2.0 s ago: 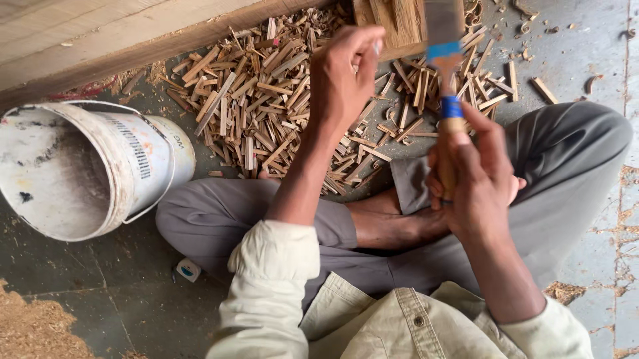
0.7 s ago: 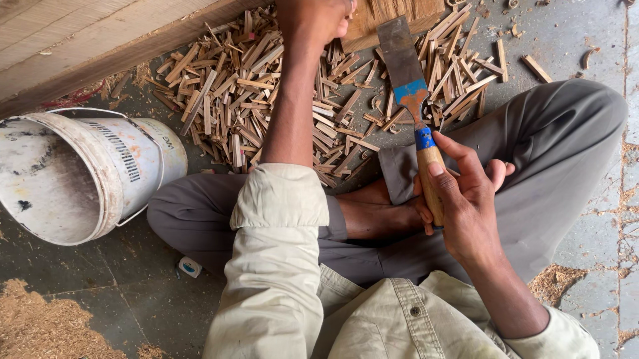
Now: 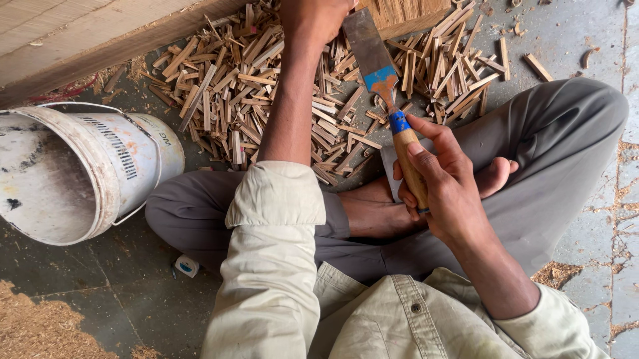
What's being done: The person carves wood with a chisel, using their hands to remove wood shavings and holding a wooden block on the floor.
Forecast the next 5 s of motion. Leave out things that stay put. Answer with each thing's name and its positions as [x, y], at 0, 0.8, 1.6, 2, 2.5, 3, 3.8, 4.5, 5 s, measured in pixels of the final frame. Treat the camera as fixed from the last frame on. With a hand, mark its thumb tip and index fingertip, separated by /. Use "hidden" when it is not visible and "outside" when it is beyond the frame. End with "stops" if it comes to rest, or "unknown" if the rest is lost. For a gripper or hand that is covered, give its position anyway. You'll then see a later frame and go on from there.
wide chisel with wooden handle and blue tape: [391, 106] [379, 106] [552, 137] [580, 152] [598, 142] [617, 137] [584, 198] [568, 119] [560, 117]
left hand: outside/[343, 7] [363, 99]/[374, 73] [292, 100]/[295, 85] [363, 2]/outside [427, 13]/outside [499, 10]/outside [284, 56]/[286, 69] [305, 59]/[314, 59] [310, 49]/[312, 51]
right hand: [414, 145]/[406, 122] [402, 147]/[396, 126] [546, 201]/[553, 157] [570, 205]/[591, 176] [590, 195]/[599, 171] [604, 195]/[614, 170] [603, 192]/[575, 194] [560, 175]/[563, 156] [553, 173]/[553, 157]

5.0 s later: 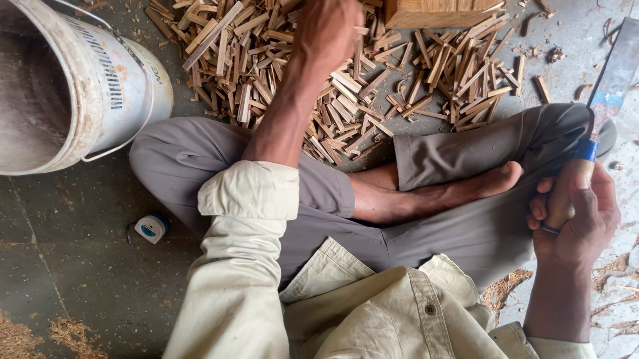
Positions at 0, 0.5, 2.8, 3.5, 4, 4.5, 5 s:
wide chisel with wooden handle and blue tape: [595, 130] [603, 128] [518, 127] [445, 89] [447, 71] [458, 71] [552, 71]
left hand: [347, 17]/[350, 20] [372, 28]/[363, 38] outside [418, 80]/[442, 58] [415, 61]/[440, 42] [416, 56]/[440, 38] outside
right hand: [581, 180]/[576, 166] [589, 180]/[586, 160] [531, 189]/[537, 144] [464, 131]/[453, 104] [455, 108]/[449, 87] [468, 110]/[456, 89] [539, 130]/[532, 94]

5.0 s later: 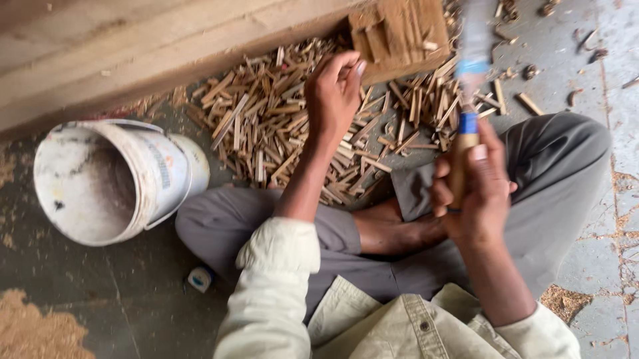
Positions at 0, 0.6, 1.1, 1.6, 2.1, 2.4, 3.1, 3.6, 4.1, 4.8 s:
wide chisel with wooden handle and blue tape: [468, 104] [458, 140] [404, 148] [390, 135] [378, 102] [413, 104] [453, 138] [415, 143] [391, 119] [556, 130]
left hand: [367, 69]/[365, 54] [361, 48]/[358, 48] [376, 118]/[373, 90] [371, 130]/[382, 108] [366, 102]/[376, 84] [371, 79]/[372, 66] [359, 41]/[357, 40] [352, 79]/[352, 67] [368, 112]/[378, 100] [383, 42]/[368, 38]
right hand: [471, 153]/[464, 123] [474, 184]/[472, 149] [425, 183]/[417, 159] [407, 166]/[401, 145] [395, 132]/[391, 120] [424, 137]/[418, 118] [471, 179]/[465, 152] [438, 178]/[430, 153] [409, 148]/[402, 131] [555, 191]/[537, 176]

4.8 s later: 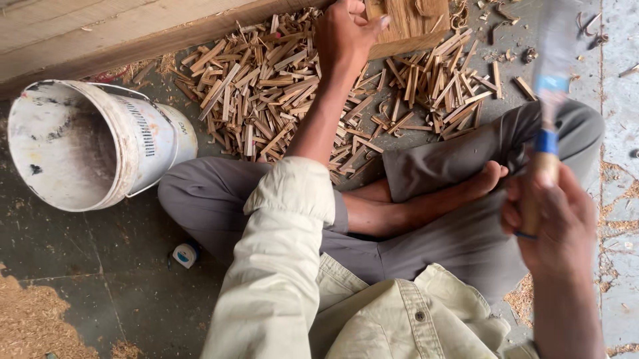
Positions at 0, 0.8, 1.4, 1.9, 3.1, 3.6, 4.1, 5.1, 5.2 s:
wide chisel with wooden handle and blue tape: [548, 118] [579, 138] [562, 190] [556, 189] [576, 126] [591, 119] [501, 100] [437, 113] [437, 114]
small wood strip with red tip: hidden hidden [317, 114] [328, 127] hidden hidden hidden hidden hidden
left hand: [380, 17]/[365, 12] [291, 81]/[295, 77] [313, 128]/[318, 131] [330, 137]/[323, 126] [319, 61]/[317, 62] outside/[355, 8] outside/[347, 7] [369, 15]/outside [370, 16]/[375, 1]
right hand: [541, 180]/[525, 165] [576, 177]/[552, 179] [563, 158]/[557, 183] [557, 157]/[552, 165] [562, 151]/[555, 161] [572, 154]/[574, 162] [500, 161]/[503, 131] [432, 171]/[440, 141] [432, 171]/[440, 141]

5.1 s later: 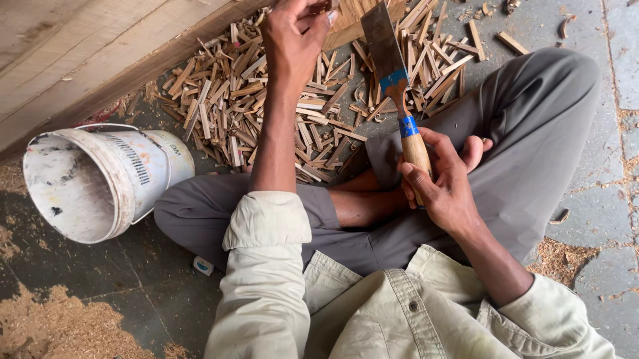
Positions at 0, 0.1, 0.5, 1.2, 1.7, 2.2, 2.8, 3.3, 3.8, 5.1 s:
wide chisel with wooden handle and blue tape: [401, 106] [401, 107] [401, 108] [385, 113] [369, 114] [368, 113] [364, 112] [360, 108] [383, 89] [351, 103]
left hand: [325, 15]/outside [325, 16]/[325, 0] [325, 13]/[321, 7] [310, 7]/[307, 6] [314, 17]/[312, 19] [268, 76]/[265, 81] [310, 129]/[301, 130] [309, 109]/[309, 106] [320, 21]/[315, 26] unknown
right hand: [403, 166]/[411, 132] [403, 166]/[411, 132] [401, 166]/[411, 133] [400, 160]/[395, 131] [382, 154]/[379, 133] [380, 151]/[376, 137] [375, 145]/[372, 132] [376, 145]/[372, 129] [405, 132]/[384, 112] [366, 134]/[367, 107]

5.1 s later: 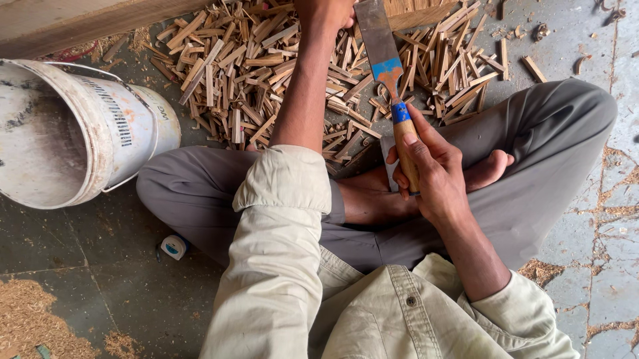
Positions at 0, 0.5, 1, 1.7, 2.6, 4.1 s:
wide chisel with wooden handle and blue tape: [394, 96] [394, 93] [389, 90] [383, 42] [473, 87] [409, 91]
right hand: [409, 134]/[407, 104] [407, 131]/[406, 100] [402, 128]/[399, 99] [396, 73]/[392, 53] [477, 131]/[478, 102] [425, 129]/[417, 102]

